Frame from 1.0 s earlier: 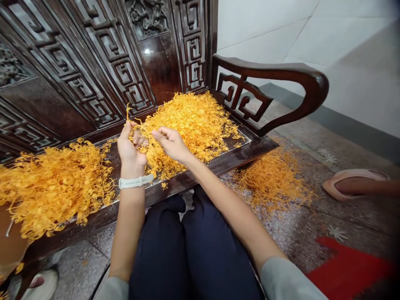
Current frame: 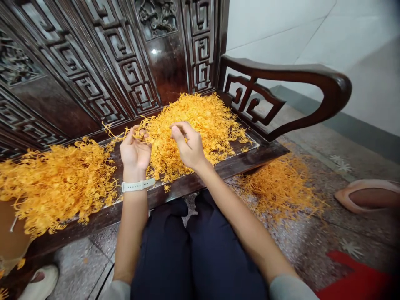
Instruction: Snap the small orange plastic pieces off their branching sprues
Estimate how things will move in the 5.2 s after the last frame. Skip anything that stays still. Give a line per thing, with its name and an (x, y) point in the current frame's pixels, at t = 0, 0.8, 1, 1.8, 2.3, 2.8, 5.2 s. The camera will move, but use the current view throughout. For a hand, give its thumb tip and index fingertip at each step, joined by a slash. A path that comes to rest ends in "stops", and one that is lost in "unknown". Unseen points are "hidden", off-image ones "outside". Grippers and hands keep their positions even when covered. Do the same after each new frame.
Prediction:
orange branching plastic sprue: (124, 135) (122, 135) (118, 136) (114, 142) (111, 144) (119, 129) hidden
left hand: (134, 127)/(134, 130) (166, 130)/(159, 132) (165, 130)/(156, 130) (158, 136)/(151, 133) (145, 135)/(141, 132) (123, 135)/(121, 131) unknown
right hand: (172, 129)/(169, 130) (167, 131)/(168, 141) (163, 132)/(164, 138) (154, 145)/(161, 153) (148, 169)/(149, 174) (190, 111)/(183, 129) (264, 187)/(263, 188)

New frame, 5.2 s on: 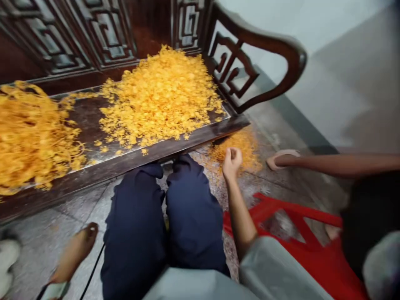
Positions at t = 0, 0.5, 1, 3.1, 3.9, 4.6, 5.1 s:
orange branching plastic sprue: hidden hidden hidden hidden (72, 137) (96, 121) (147, 130)
right hand: (229, 149)/(228, 150) (229, 113)/(226, 115) (216, 118)/(214, 118) (186, 161)/(189, 162) (78, 138)/(86, 143) (119, 111)/(125, 116) (145, 88)/(160, 99)

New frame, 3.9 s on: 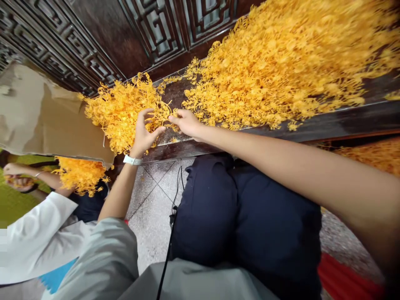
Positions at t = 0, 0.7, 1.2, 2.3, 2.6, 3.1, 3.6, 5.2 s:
orange branching plastic sprue: (164, 113) (187, 96) (245, 107) hidden (328, 91) (347, 118) (355, 120) (233, 149)
left hand: (165, 127)/(155, 112) (161, 111)/(160, 111) (155, 111)/(153, 117) unknown
right hand: (167, 115)/(172, 120) (211, 83)/(217, 89) (270, 35)/(290, 52) unknown

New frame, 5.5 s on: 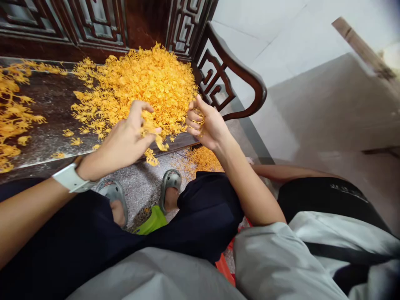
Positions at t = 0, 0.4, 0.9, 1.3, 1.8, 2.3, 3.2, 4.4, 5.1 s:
orange branching plastic sprue: (152, 137) (166, 152) (161, 149) (160, 158) (172, 180) (170, 167) (162, 167) (158, 162) (167, 153)
left hand: (159, 134)/(154, 118) (181, 139)/(174, 142) (180, 151)/(171, 158) (180, 162)/(171, 168) (177, 172)/(176, 175) (178, 164)/(179, 161) unknown
right hand: (195, 83)/(192, 108) (184, 88)/(176, 118) (170, 98)/(170, 125) (184, 100)/(188, 120) (185, 107)/(189, 111) (184, 108)/(187, 106) (160, 142)/(164, 137) (180, 99)/(174, 105) (166, 134)/(168, 140)

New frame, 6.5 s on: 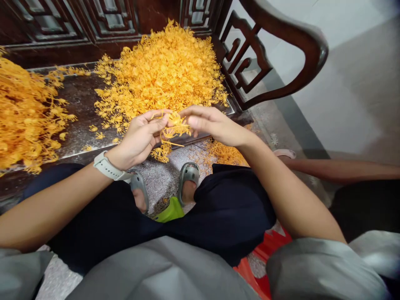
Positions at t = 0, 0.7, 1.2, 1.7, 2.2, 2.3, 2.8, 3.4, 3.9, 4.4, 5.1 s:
orange branching plastic sprue: (172, 131) (166, 132) (164, 141) (159, 150) (96, 16) (97, 16) (134, 44) outside outside outside outside
left hand: (173, 119)/(170, 114) (178, 121)/(169, 130) (185, 123)/(172, 135) (184, 136)/(168, 153) (125, 16)/(123, 36) (124, 12)/(122, 34) (160, 33)/(153, 44) outside unknown
right hand: (185, 122)/(179, 125) (181, 113)/(188, 115) (186, 106)/(189, 110) (233, 65)/(228, 88) (180, 3)/outside outside outside/(154, 31) unknown

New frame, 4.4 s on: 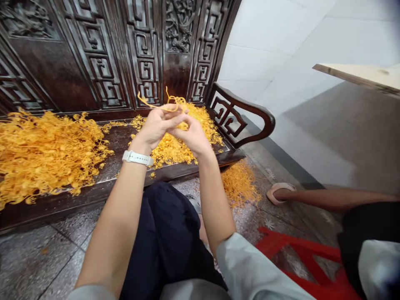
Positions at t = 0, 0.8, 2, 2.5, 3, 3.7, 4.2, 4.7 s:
orange branching plastic sprue: (164, 106) (184, 98) hidden (141, 114) (153, 115) (152, 117) (165, 108) (155, 118)
left hand: (192, 117)/(186, 113) (184, 103)/(188, 117) unknown
right hand: (171, 129)/(175, 122) (185, 122)/(183, 123) (177, 131)/(176, 123) (164, 162)/(163, 170) (187, 130)/(181, 129) (194, 194)/(165, 190) (171, 138)/(168, 136) (182, 145)/(167, 150)

